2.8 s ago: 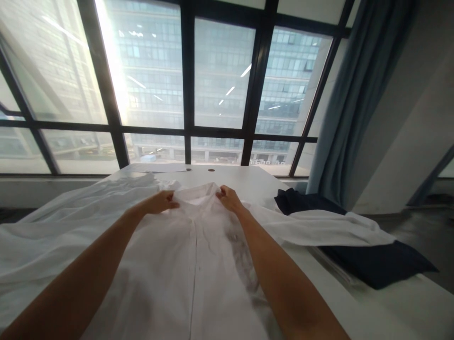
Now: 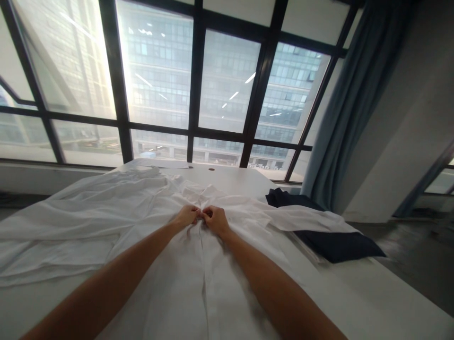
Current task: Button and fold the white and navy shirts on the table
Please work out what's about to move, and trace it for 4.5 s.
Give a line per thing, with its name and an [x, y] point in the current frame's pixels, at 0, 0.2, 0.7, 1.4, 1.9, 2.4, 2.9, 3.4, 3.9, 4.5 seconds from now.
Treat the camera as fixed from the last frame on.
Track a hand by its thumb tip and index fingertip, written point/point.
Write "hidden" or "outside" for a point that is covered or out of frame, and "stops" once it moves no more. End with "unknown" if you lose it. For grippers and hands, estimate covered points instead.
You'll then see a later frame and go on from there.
left hand: [203, 211]/[200, 218] [204, 209]/[200, 218] [198, 212]/[199, 218] [200, 211]/[200, 218] [200, 210]/[200, 212] [197, 214]/[198, 206] [200, 234]/[199, 236] [208, 232]/[200, 242] stops
right hand: [201, 214]/[200, 214] [201, 214]/[201, 214] [202, 214]/[201, 215] [204, 212]/[204, 214] [205, 211]/[204, 215] [208, 218]/[216, 206] [202, 238]/[206, 239] [209, 235]/[207, 237] [209, 237]/[205, 237] [205, 237]/[207, 239]

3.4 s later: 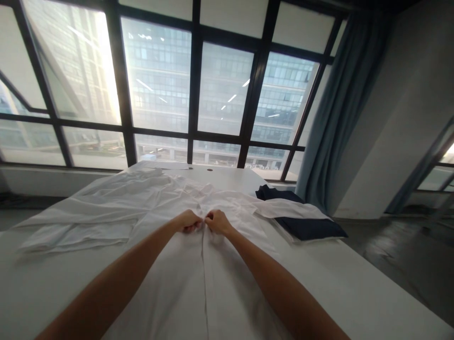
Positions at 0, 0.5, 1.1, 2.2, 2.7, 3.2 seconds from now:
white button-up shirt: [204, 238] [203, 240] [203, 240] [202, 247] [205, 247] [202, 243]
left hand: [205, 219]/[198, 226] [204, 219]/[199, 228] [205, 219]/[200, 227] [202, 234]/[206, 223] [204, 241]/[208, 228] [203, 240]/[207, 227]
right hand: [206, 221]/[205, 223] [206, 221]/[203, 222] [203, 222]/[204, 224] [212, 228]/[217, 219] unknown

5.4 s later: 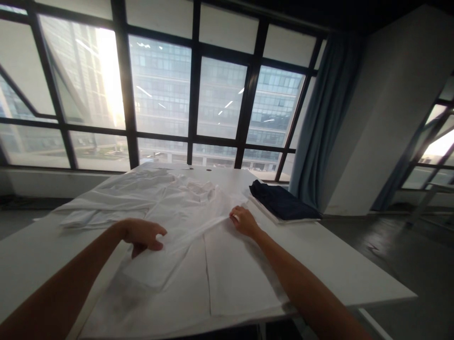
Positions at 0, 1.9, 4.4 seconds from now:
white button-up shirt: [202, 236] [214, 220] [208, 238]
left hand: [161, 249]/[166, 241] [224, 187]/[223, 184] [180, 222]/[183, 219]
right hand: [231, 218]/[228, 219] [249, 208]/[242, 202] [249, 207]/[244, 208]

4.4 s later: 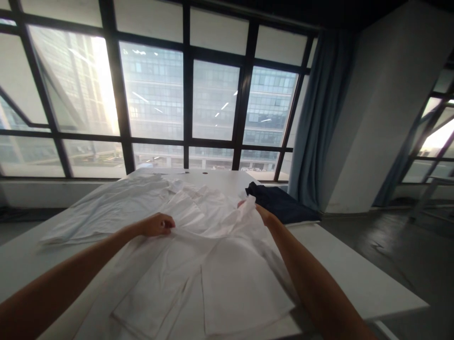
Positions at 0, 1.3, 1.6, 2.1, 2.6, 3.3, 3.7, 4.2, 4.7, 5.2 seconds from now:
left hand: [170, 231]/[173, 228] [180, 208]/[179, 206] [174, 211]/[175, 206] [198, 218]/[202, 212] [200, 202]/[201, 202] [250, 248]/[249, 246] [233, 232]/[242, 221] [227, 219]/[224, 217] [231, 222]/[233, 220] [241, 258]/[245, 247]
right hand: [243, 212]/[238, 213] [245, 260]/[236, 245] [249, 245]/[235, 235] [262, 268]/[252, 259] unknown

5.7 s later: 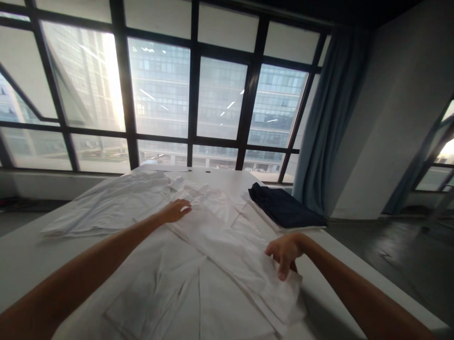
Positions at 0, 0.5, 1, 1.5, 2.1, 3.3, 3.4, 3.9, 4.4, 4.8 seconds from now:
white button-up shirt: [199, 249] [200, 238] [200, 233] [199, 237] [197, 243] [196, 242] [196, 241] [194, 231] stops
left hand: [190, 211]/[192, 209] [186, 196]/[192, 192] [180, 191]/[180, 190] [165, 204]/[160, 205] [161, 216]/[160, 204] [174, 200]/[172, 202] [173, 194]/[171, 198] [176, 187]/[174, 189] [179, 169]/[176, 168] [192, 194]/[191, 190]
right hand: [282, 282]/[271, 273] [234, 243]/[235, 236] [243, 248]/[244, 241] [254, 259]/[250, 246] [249, 263]/[248, 252] [230, 208]/[236, 214] [229, 205]/[235, 211] [220, 192]/[224, 190] unknown

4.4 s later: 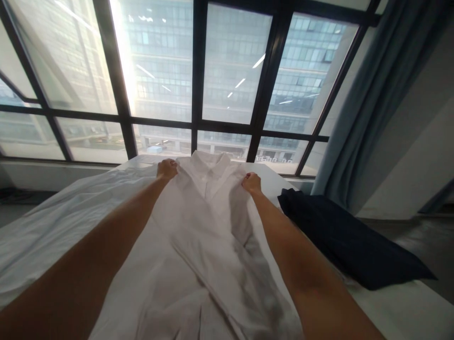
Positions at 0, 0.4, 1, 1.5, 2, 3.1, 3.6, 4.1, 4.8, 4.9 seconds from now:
white button-up shirt: [201, 247] [200, 254] [202, 253] [198, 258] [198, 253] [210, 280] [211, 267] [250, 302] [237, 296] [232, 300]
left hand: [178, 166]/[174, 165] [196, 202]/[195, 194] [204, 198]/[203, 190] [205, 200]/[203, 192] [183, 213]/[180, 204] [107, 312]/[92, 312] unknown

